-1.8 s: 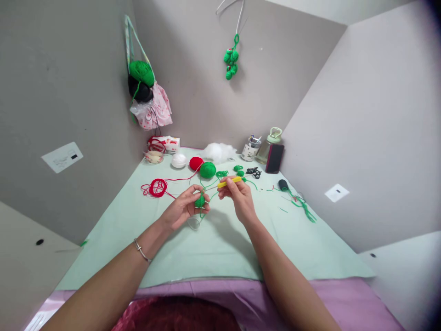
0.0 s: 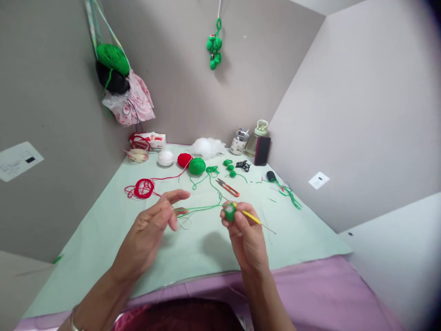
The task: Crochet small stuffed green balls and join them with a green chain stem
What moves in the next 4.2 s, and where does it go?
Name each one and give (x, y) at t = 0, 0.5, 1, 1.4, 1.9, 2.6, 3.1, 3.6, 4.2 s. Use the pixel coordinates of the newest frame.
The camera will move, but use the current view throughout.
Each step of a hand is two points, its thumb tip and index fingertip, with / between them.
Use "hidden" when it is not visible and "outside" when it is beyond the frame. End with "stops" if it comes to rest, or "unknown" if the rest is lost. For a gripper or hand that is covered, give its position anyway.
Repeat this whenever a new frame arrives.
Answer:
yellow-handled crochet hook: (247, 214) (241, 218) (234, 219) (231, 233) (246, 231) (247, 221) (248, 229) (250, 217) (255, 243)
small stuffed green crochet ball: (229, 212) (223, 212) (215, 214) (214, 220) (209, 222) (210, 232) (209, 233) (209, 239) (209, 242)
left hand: (170, 204)/(168, 231) (214, 221)/(208, 220) (214, 216)/(215, 191) (213, 222)/(217, 200) (211, 227)/(198, 188) (211, 239)/(205, 192) (211, 241)/(205, 191) (205, 246)/(209, 200) (204, 248)/(213, 203)
right hand: (234, 212)/(236, 211) (226, 213)/(229, 207) (221, 212)/(220, 206) (221, 218)/(215, 207) (229, 224)/(223, 219) (230, 221)/(224, 219) (227, 226)/(217, 225) (240, 219)/(228, 227) (230, 241)/(216, 241)

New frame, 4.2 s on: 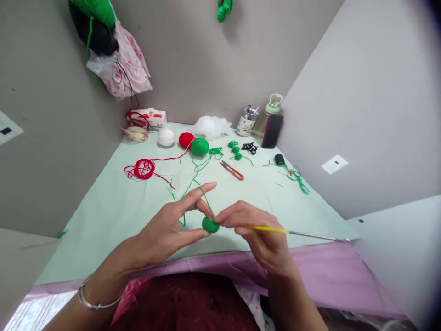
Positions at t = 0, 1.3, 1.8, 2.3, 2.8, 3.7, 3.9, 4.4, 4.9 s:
yellow-handled crochet hook: (265, 229) (246, 251) (264, 212) (258, 204) (263, 214) (256, 250) (267, 225) (248, 244) (254, 228)
left hand: (206, 230)/(217, 184) (218, 224)/(218, 189) (213, 228)/(217, 193) (215, 231)/(218, 193) (211, 229)/(217, 197) (210, 221)/(213, 191) (207, 225)/(209, 191) (215, 222)/(219, 195) (218, 240)/(219, 196)
right hand: (235, 225)/(219, 225) (226, 218)/(220, 213) (247, 211)/(238, 215) (243, 205)/(232, 212) (238, 216)/(224, 219) (227, 228)/(219, 223) (242, 219)/(232, 217) (224, 222)/(219, 216) (229, 221)/(219, 219)

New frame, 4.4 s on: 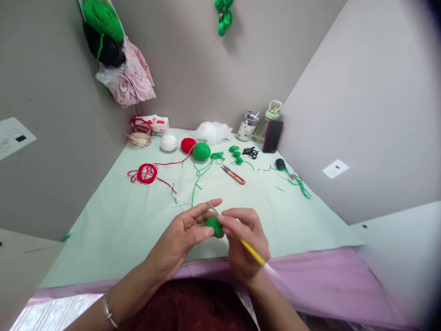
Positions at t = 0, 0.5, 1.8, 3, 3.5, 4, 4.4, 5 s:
yellow-handled crochet hook: (249, 248) (255, 233) (232, 268) (264, 217) (256, 217) (259, 212) (237, 273) (266, 227)
left hand: (217, 227)/(221, 200) (220, 244)/(220, 201) (216, 227)/(214, 201) (208, 221)/(217, 205) (222, 239)/(222, 204) (214, 242)/(221, 226) (220, 232)/(215, 201) (216, 235)/(216, 201)
right hand: (226, 227)/(221, 221) (230, 225)/(221, 224) (218, 237)/(208, 234) (251, 213)/(243, 216) (238, 217)/(229, 220) (241, 219)/(228, 224) (219, 236)/(210, 236) (245, 224)/(235, 224)

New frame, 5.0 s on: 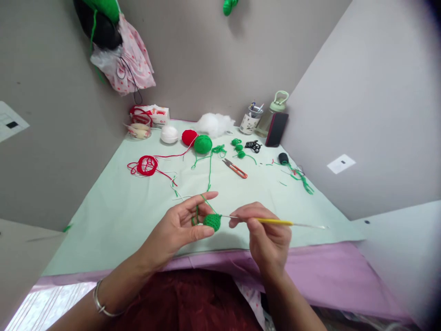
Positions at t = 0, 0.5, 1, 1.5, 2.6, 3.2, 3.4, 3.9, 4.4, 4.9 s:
yellow-handled crochet hook: (270, 222) (252, 235) (266, 215) (263, 210) (259, 210) (265, 218) (262, 220) (229, 265) (262, 251) (254, 211)
left hand: (217, 228)/(217, 194) (217, 226)/(216, 191) (211, 223)/(220, 201) (215, 230)/(222, 195) (217, 239)/(224, 208) (208, 232)/(223, 206) (208, 231)/(221, 204) (208, 216)/(209, 195) (215, 224)/(215, 194) (218, 234)/(217, 195)
right hand: (248, 217)/(238, 217) (227, 217)/(220, 212) (252, 212)/(243, 213) (252, 209)/(244, 210) (246, 216)/(233, 222) (241, 224)/(229, 228) (238, 225)/(226, 228) (217, 232)/(203, 234) (235, 234)/(224, 228) (240, 211)/(230, 215)

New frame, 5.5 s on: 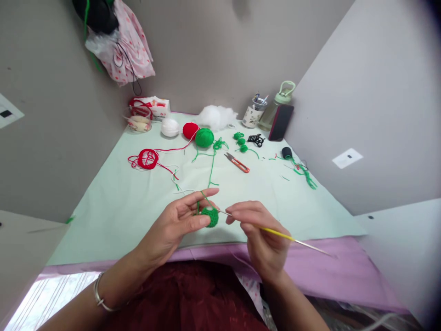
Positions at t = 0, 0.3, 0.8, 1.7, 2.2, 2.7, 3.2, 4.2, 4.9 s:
yellow-handled crochet hook: (273, 232) (271, 219) (259, 212) (260, 211) (261, 220) (262, 222) (260, 216) (259, 207) (256, 215)
small stuffed green crochet ball: (209, 217) (209, 224) (210, 223) (207, 229) (215, 224) (214, 225) (212, 226) (212, 232) (205, 223)
left hand: (213, 217)/(218, 191) (211, 220)/(223, 200) (212, 220)/(222, 199) (210, 214)/(227, 209) (220, 233)/(219, 189) (219, 233)/(215, 184) (222, 236)/(216, 186) (223, 243)/(225, 198) (218, 230)/(217, 193)
right hand: (240, 221)/(230, 217) (248, 220)/(238, 219) (244, 210)/(236, 214) (246, 213)/(237, 216) (237, 217)/(229, 217) (239, 219)/(231, 220) (241, 217)/(231, 220) (246, 217)/(233, 226) (231, 217)/(218, 220)

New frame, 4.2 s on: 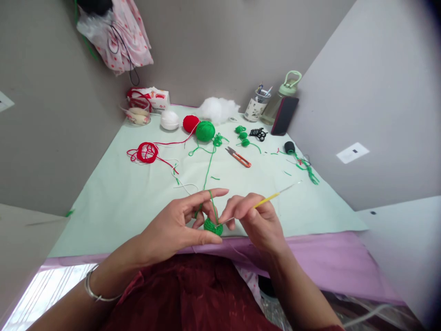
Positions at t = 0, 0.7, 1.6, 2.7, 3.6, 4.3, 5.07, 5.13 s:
yellow-handled crochet hook: (263, 201) (260, 209) (272, 233) (270, 205) (264, 199) (249, 255) (247, 267) (259, 258)
small stuffed green crochet ball: (214, 226) (206, 218) (212, 209) (211, 214) (213, 219) (207, 217) (217, 218) (216, 220)
left hand: (225, 238)/(226, 192) (219, 224)/(219, 188) (215, 208)/(218, 188) (217, 217)/(212, 180) (216, 226)/(216, 183) (217, 219)/(214, 184) (222, 220)/(218, 186) (221, 219)/(218, 186)
right hand: (249, 212)/(236, 221) (234, 212)/(220, 215) (238, 219)/(228, 217) (249, 205)/(239, 207) (248, 205)/(236, 210) (220, 230)/(211, 231) (224, 229)/(215, 229) (229, 230)/(220, 225)

